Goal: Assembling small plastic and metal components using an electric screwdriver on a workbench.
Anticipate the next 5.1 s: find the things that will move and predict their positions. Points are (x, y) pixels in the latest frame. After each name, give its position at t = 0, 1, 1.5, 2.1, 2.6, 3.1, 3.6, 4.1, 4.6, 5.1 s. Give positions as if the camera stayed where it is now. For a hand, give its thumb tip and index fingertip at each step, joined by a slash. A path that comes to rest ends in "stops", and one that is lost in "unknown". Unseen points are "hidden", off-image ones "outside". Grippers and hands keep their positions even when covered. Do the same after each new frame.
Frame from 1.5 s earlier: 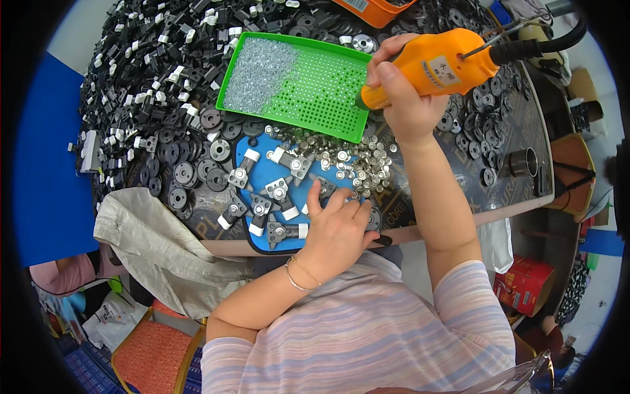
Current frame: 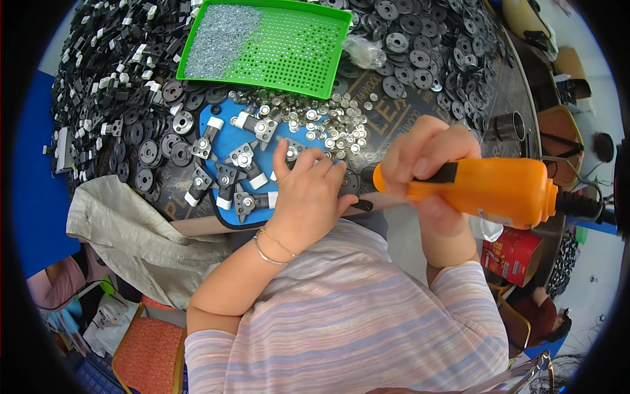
orange electric screwdriver: (472, 187) (397, 4) (395, 1) (479, 180) (463, 175) (496, 167) (502, 190) (499, 196) (467, 182) (438, 173)
black plastic disc: (348, 183) (345, 174) (346, 173) (342, 170) (336, 173) (341, 171) (341, 170) (341, 170) (340, 172) (336, 171)
left hand: (350, 200)/(344, 169) (353, 192)/(339, 160) (354, 192)/(341, 161) (347, 189)/(336, 164) (345, 184)/(335, 162) (339, 184)/(338, 170) (335, 183)/(335, 181) (336, 183)/(333, 183) (343, 190)/(339, 154) (345, 183)/(344, 164)
right hand: (401, 203)/(418, 169) (338, 11)/outside (339, 9)/outside (422, 216)/(425, 162) (376, 214)/(386, 166) (457, 197)/(450, 145) (469, 224)/(466, 166) (466, 223)/(463, 171) (392, 204)/(402, 161) (368, 219)/(367, 170)

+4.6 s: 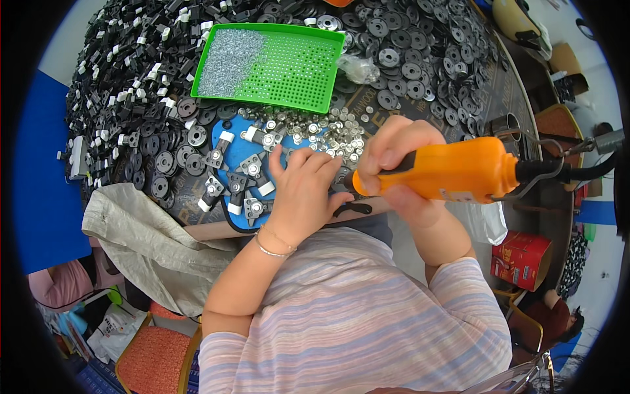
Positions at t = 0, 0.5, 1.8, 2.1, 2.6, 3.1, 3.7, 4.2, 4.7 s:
orange electric screwdriver: (445, 171) (418, 166) (369, 20) (445, 51) (464, 172) (443, 173) (460, 101) (434, 93) (434, 103)
black plastic disc: (341, 179) (337, 180) (348, 184) (347, 182) (347, 182) (348, 182) (346, 181) (198, 163) (198, 179)
right hand: (378, 195)/(386, 158) (358, 210)/(356, 168) (326, 27)/(332, 12) (421, 58)/(407, 27) (420, 194)/(424, 158) (387, 208)/(386, 174) (462, 132)/(439, 91) (438, 104)/(420, 71) (440, 116)/(424, 82)

